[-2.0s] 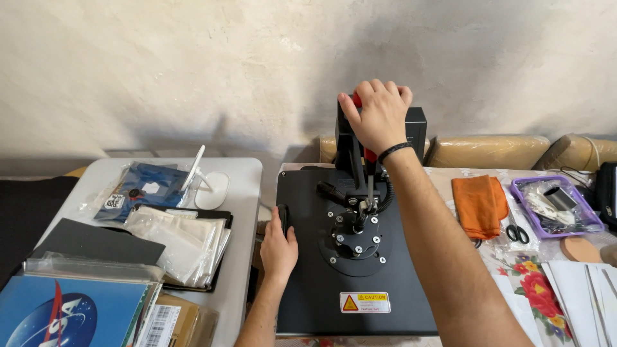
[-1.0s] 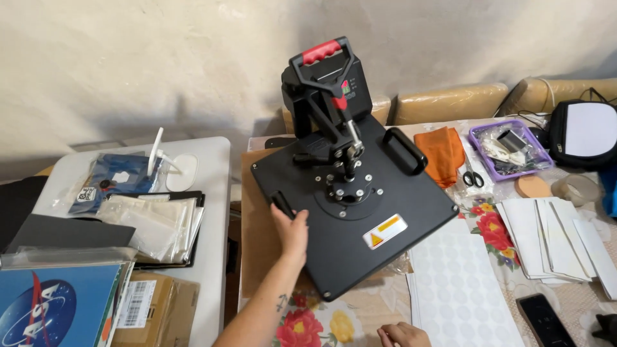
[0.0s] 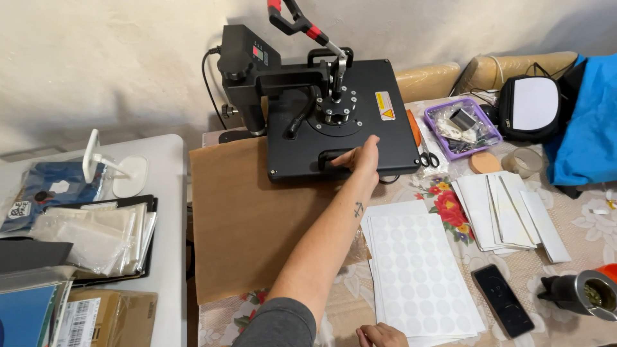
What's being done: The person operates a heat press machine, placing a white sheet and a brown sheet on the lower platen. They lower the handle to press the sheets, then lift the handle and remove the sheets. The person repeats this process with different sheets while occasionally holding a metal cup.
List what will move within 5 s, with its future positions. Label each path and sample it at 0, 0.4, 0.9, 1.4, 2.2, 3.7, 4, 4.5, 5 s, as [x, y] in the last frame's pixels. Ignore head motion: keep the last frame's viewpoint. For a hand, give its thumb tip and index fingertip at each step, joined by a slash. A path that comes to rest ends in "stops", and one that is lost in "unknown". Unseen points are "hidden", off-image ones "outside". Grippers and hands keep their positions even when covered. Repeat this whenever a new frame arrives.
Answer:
brown Teflon sheet: [255, 217] [255, 217] [255, 217] [269, 229] outside [315, 322] stops
white sheet with faint print: hidden hidden hidden hidden [259, 208] [259, 208] [259, 208] [222, 204] [197, 213]
left hand: [375, 136]/[336, 165] [313, 220]/[310, 206] [201, 312]/[211, 282] [202, 310]/[211, 286] outside [190, 320]/[194, 311] [180, 239]/[186, 240] [188, 203]/[199, 209] [184, 212]/[189, 211]
right hand: [359, 327]/[363, 332] [365, 284]/[362, 277] [370, 259]/[356, 245] [370, 245]/[362, 242] [497, 273]/[518, 271] [347, 242]/[345, 239] [313, 202]/[323, 196] [275, 203]/[287, 197] [250, 224]/[261, 212]

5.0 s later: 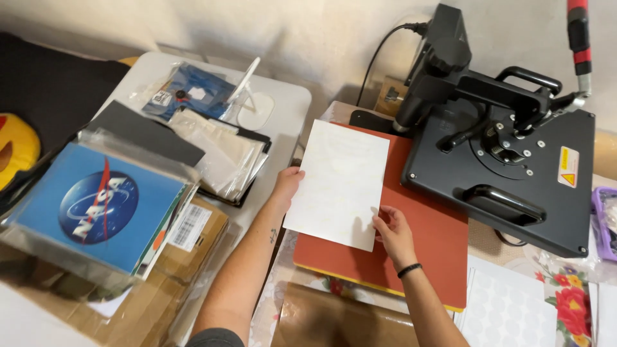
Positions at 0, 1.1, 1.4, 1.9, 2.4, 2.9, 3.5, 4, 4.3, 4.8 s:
white sheet with faint print: [337, 185] outside outside outside outside stops
white sheet with circle pattern: [511, 313] [511, 313] [511, 313] [511, 313] [511, 313] [511, 313] [511, 313] [511, 313] [511, 313] [499, 345]
left hand: [307, 172]/[307, 173] outside outside outside outside outside outside outside stops
right hand: [374, 219]/[384, 211] outside outside outside outside outside outside outside outside [555, 337]/[560, 342]

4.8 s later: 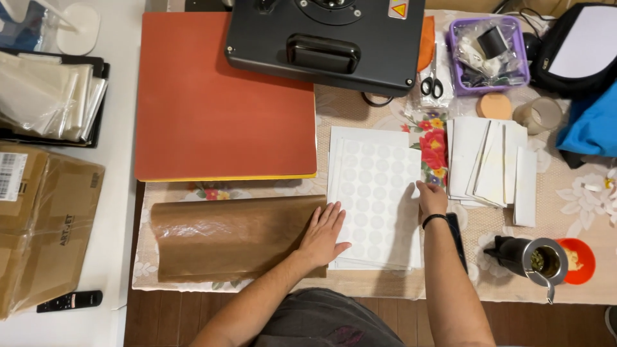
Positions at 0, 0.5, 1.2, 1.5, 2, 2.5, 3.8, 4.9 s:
brown Teflon sheet: [239, 239] [239, 239] [239, 239] [239, 239] [239, 239] [239, 239] [239, 254] [238, 176]
white sheet with circle pattern: [378, 202] [392, 213] [193, 185] [174, 142] [219, 100] [219, 91] stops
left hand: [351, 245]/[344, 213] [353, 245]/[344, 213] [161, 230]/[164, 224] [141, 172]/[142, 167] [183, 121]/[182, 116] [165, 181]/[161, 170] [138, 253]/[139, 243] [150, 108]/[150, 112]
right hand: [416, 180]/[424, 184] [425, 200]/[431, 192] [233, 152]/[234, 150] [205, 113]/[227, 111] [267, 147]/[281, 133] [285, 194]/[292, 179] [332, 241]/[326, 234] [308, 201]/[330, 190]

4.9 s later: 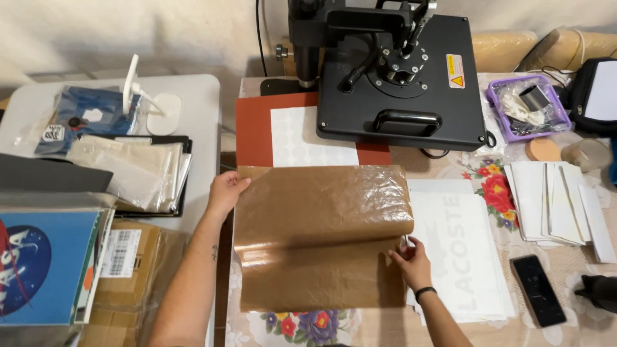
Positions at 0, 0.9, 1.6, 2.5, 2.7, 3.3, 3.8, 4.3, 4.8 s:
black heat press swing platen: [400, 82] [400, 82] [400, 82] [400, 82] [400, 82] [397, 80] [392, 115] [350, 155] [322, 156]
red-grip press lever: outside outside outside outside outside outside outside [367, 39] [327, 71]
brown Teflon sheet: [323, 236] [327, 239] [320, 185] [319, 173] [319, 174] [305, 179] stops
left hand: [249, 181]/[248, 184] [240, 164]/[240, 161] [241, 104]/[238, 101] [250, 124]/[231, 114] [317, 107]/[301, 88] [440, 143]/[432, 114] [414, 167]/[399, 148] [307, 188]/[300, 177] [255, 179]/[252, 169]
right hand: [390, 255]/[407, 242] [429, 315]/[428, 305] [417, 232]/[418, 225] [400, 219]/[411, 211] [397, 219]/[410, 205] [446, 257]/[441, 248] [465, 246]/[446, 247] [432, 171]/[452, 150] [408, 161]/[422, 143]

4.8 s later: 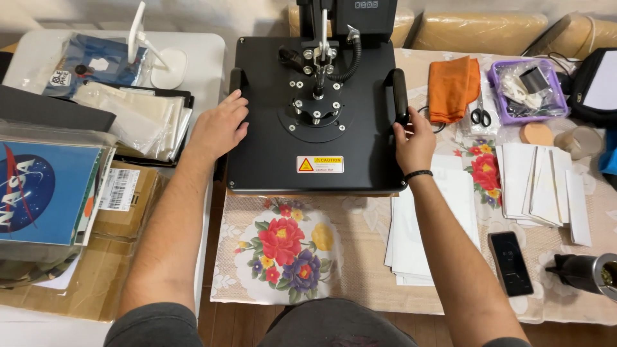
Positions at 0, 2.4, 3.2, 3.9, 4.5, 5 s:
red-grip press lever: [324, 19] [301, 24] [255, 93] [349, 173] [359, 178] [347, 132]
left hand: [248, 126]/[246, 116] [236, 96]/[229, 68] [240, 99]/[229, 76] [372, 147]/[346, 133] [347, 152]/[335, 134] [282, 160]/[284, 138]
right hand: [398, 124]/[412, 107] [278, 52]/[336, 32] [299, 150]/[323, 141] [333, 156]/[341, 145] [275, 148]/[282, 134] [283, 159]/[281, 149]

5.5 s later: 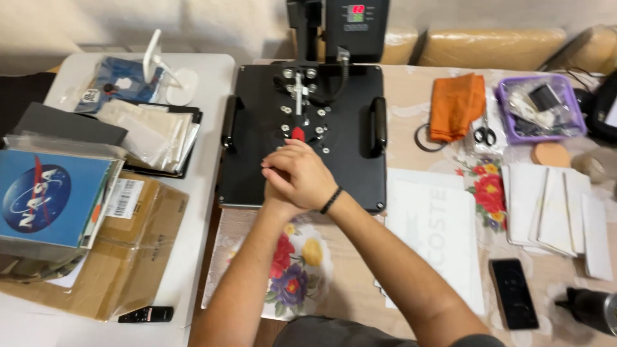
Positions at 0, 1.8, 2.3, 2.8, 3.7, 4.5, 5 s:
red-grip press lever: [291, 178] [298, 187] [299, 187] [303, 188] stops
metal mate cup: [596, 310] hidden hidden [514, 276] hidden hidden [400, 297]
left hand: [323, 178]/[311, 155] [326, 198]/[314, 201] [328, 199]/[314, 202] [330, 200]/[315, 199] [330, 197]/[316, 187] [328, 200]/[315, 189] [318, 199]/[315, 198]

